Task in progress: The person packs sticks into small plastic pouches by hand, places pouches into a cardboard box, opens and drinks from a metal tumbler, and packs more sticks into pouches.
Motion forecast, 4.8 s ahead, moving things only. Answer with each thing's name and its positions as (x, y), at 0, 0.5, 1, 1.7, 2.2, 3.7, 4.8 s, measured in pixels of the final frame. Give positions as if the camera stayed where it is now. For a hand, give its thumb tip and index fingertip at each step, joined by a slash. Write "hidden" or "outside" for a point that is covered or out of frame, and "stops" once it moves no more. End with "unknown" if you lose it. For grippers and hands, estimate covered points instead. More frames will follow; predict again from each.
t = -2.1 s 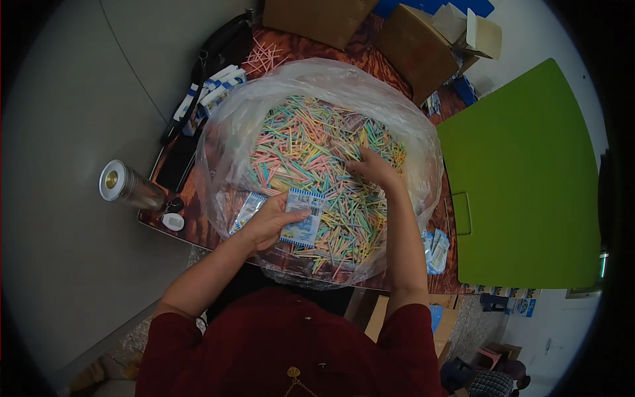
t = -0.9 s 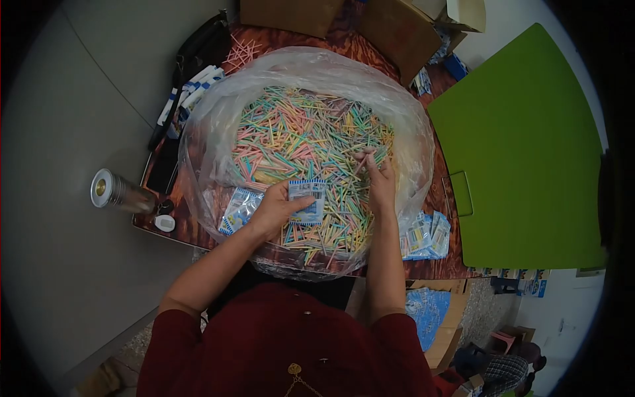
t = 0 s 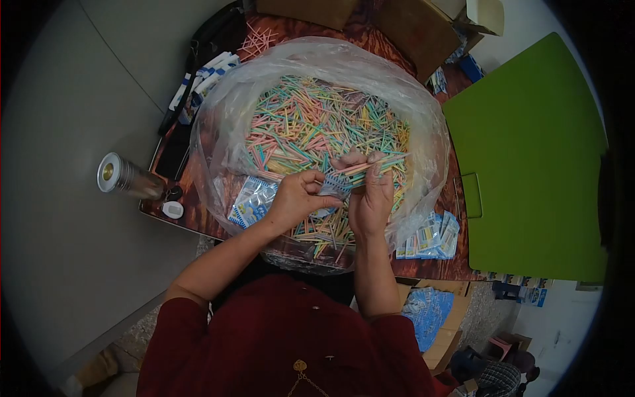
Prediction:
small blue-striped plastic pouch: (330, 195) (332, 190) (331, 189) (331, 192) (364, 226) (447, 235) (447, 235)
small blue-striped plastic pouch: hidden hidden hidden hidden hidden (267, 206) (307, 194)
bunch of pastel sticks: (369, 167) (366, 174) (341, 180) hidden hidden hidden hidden
bunch of pastel sticks: hidden hidden hidden hidden hidden (366, 112) (345, 127)
left hand: (337, 206)/(327, 187) (334, 203)/(325, 181) (335, 198)/(334, 179) (334, 190)/(336, 176) (372, 219)/(378, 200) (274, 188)/(271, 181) (303, 184)/(311, 176)
right hand: (376, 166)/(367, 161) (377, 167)/(366, 162) (366, 165)/(349, 152) (363, 196)/(363, 182) (376, 232)/(381, 219) (364, 111)/(371, 108) (344, 139)/(349, 132)

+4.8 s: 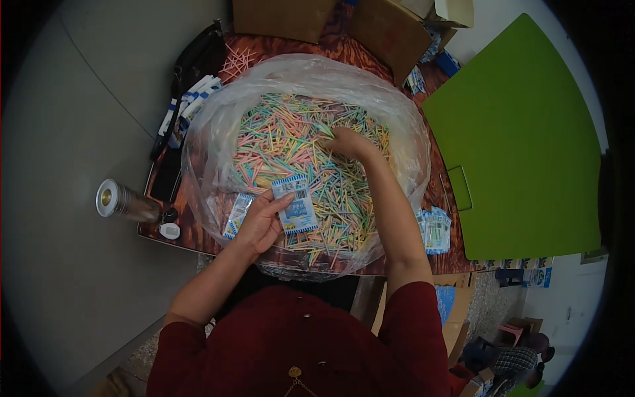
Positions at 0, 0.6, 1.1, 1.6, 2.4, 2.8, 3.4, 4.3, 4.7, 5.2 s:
small blue-striped plastic pouch: (295, 204) (308, 208) (308, 208) (307, 211) (321, 202) (328, 204) (324, 204) (331, 194) (351, 212) (437, 227)
bunch of pastel sticks: (326, 137) (362, 157) (368, 149) (364, 148) (373, 166) (360, 170) (339, 184) hidden hidden hidden
left hand: (290, 196)/(297, 187) (304, 200)/(311, 193) (308, 205)/(312, 193) (309, 208)/(314, 197) (324, 209)/(316, 191) (328, 215)/(319, 194) (327, 211)/(323, 191) (325, 200)/(331, 176) (343, 213)/(350, 199) (260, 212)/(256, 198)
right hand: (326, 149)/(331, 142) (359, 144)/(350, 146) (362, 144)/(356, 146) (358, 149)/(352, 150) (377, 157)/(371, 157) (357, 164)/(351, 160) (348, 176)/(334, 167) (351, 194)/(357, 169) (347, 221)/(353, 199) (441, 227)/(451, 214)

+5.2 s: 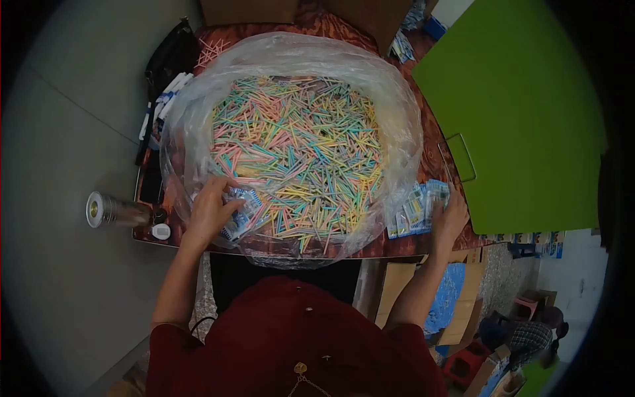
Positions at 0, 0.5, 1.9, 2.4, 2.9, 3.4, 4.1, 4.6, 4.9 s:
small blue-striped plastic pouch: (241, 211) (239, 210) (237, 210) (250, 182) (291, 188) (290, 191) (294, 192) (292, 183) (292, 186)
bunch of pastel sticks: hidden (291, 113) (340, 139) (346, 145) (346, 143) (340, 137) (324, 150) (298, 164) (299, 173)
left hand: (241, 203)/(235, 188) (236, 205)/(226, 191) (230, 193)/(231, 185) (234, 168)/(243, 161) (285, 175)/(292, 167) (295, 186)/(291, 172) (298, 189)/(288, 171) (296, 184)/(294, 167) (296, 184)/(295, 165)
right hand: (441, 201)/(452, 186) (291, 117)/(299, 111) (333, 135)/(330, 133) (340, 145)/(336, 143) (341, 141)/(338, 134) (333, 133)/(334, 127) (310, 153)/(311, 150) (308, 158)/(299, 155) (320, 153)/(317, 146)

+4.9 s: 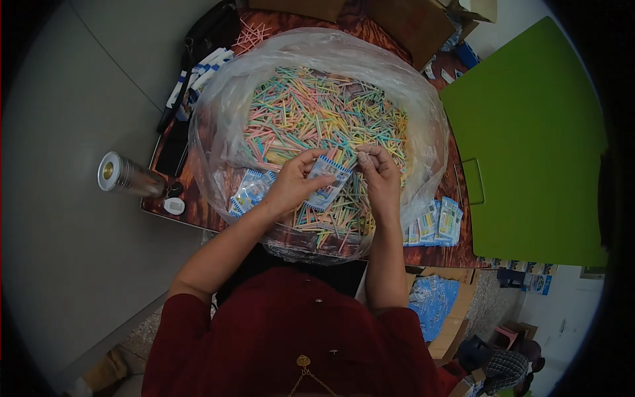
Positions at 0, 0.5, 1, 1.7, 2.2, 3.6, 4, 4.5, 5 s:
small blue-striped plastic pouch: (327, 182) (330, 185) (426, 204) (442, 219) stops
small blue-striped plastic pouch: hidden hidden hidden (262, 200) (262, 197) (314, 192) (323, 189) stops
bunch of pastel sticks: hidden hidden hidden hidden (343, 142) (354, 142) (372, 150) (382, 152) (370, 158)
left hand: (332, 180)/(332, 161) (348, 184)/(350, 161) (353, 180)/(355, 162) (261, 189)/(255, 180) (256, 179)/(255, 174) (307, 180)/(314, 174) (315, 176)/(323, 171) (334, 184)/(339, 176) (332, 188)/(335, 180)
right hand: (360, 155)/(357, 148) (367, 181)/(379, 149) (429, 214)/(444, 206) (348, 145)/(354, 137) (343, 151)/(350, 140) (367, 152)/(368, 147) (376, 140)/(365, 144) (381, 147)/(377, 145) (369, 164)/(366, 153)

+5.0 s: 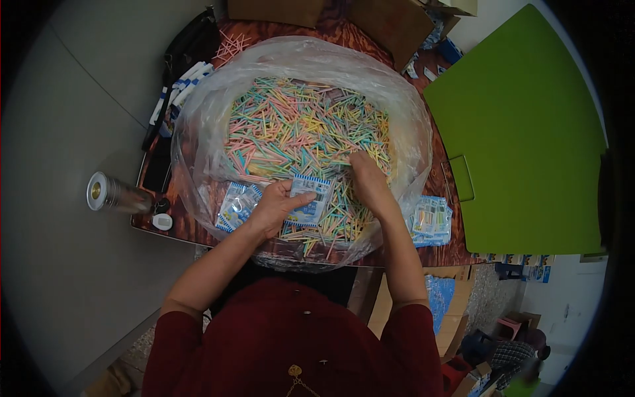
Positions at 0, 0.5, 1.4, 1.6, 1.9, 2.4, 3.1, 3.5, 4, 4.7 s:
small blue-striped plastic pouch: (309, 200) (305, 196) (320, 193) (319, 192) (321, 190) (322, 197) (341, 203) (355, 230) (399, 264) (412, 232)
bunch of pastel sticks: (352, 163) (358, 162) (349, 166) (340, 168) (329, 178) hidden hidden hidden hidden hidden
left hand: (313, 197)/(316, 188) (311, 190)/(313, 179) (327, 203)/(316, 179) (325, 202)/(317, 180) (327, 198)/(323, 176) (325, 185)/(332, 184) (337, 190)/(334, 201) (357, 213)/(358, 215) (403, 240)/(402, 245) (413, 235)/(412, 227)
right hand: (351, 169)/(347, 158) (353, 161)/(351, 155) (347, 165)/(345, 157) (340, 166)/(328, 159) (348, 162)/(329, 155) (347, 158)/(338, 148) (364, 190)/(367, 185) (384, 225)/(383, 219) (413, 266)/(416, 254) (461, 216)/(461, 224)

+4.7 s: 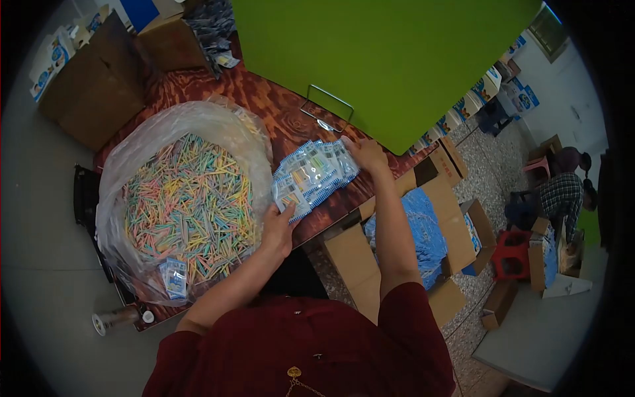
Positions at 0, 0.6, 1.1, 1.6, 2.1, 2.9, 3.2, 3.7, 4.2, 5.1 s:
stack of filled blue pouches: (315, 176) (306, 178) (309, 192) (317, 196) (318, 189) (319, 186) (316, 178) (425, 283) (432, 272) (435, 272)
left hand: (292, 202)/(290, 195) (293, 198)/(276, 189) (302, 207)/(290, 192) (316, 212)/(304, 179) (314, 214)/(309, 170) (320, 212)/(317, 161) (320, 203)/(325, 184) (423, 298)/(423, 272) (435, 288)/(422, 264) (431, 285)/(425, 262)
right hand: (343, 138)/(361, 140) (304, 173)/(320, 141) (318, 199)/(334, 165) (327, 214)/(343, 179) (332, 213)/(340, 174) (330, 212)/(337, 176) (327, 203)/(341, 171) (428, 296)/(441, 278) (440, 281)/(452, 262) (444, 292)/(446, 286)

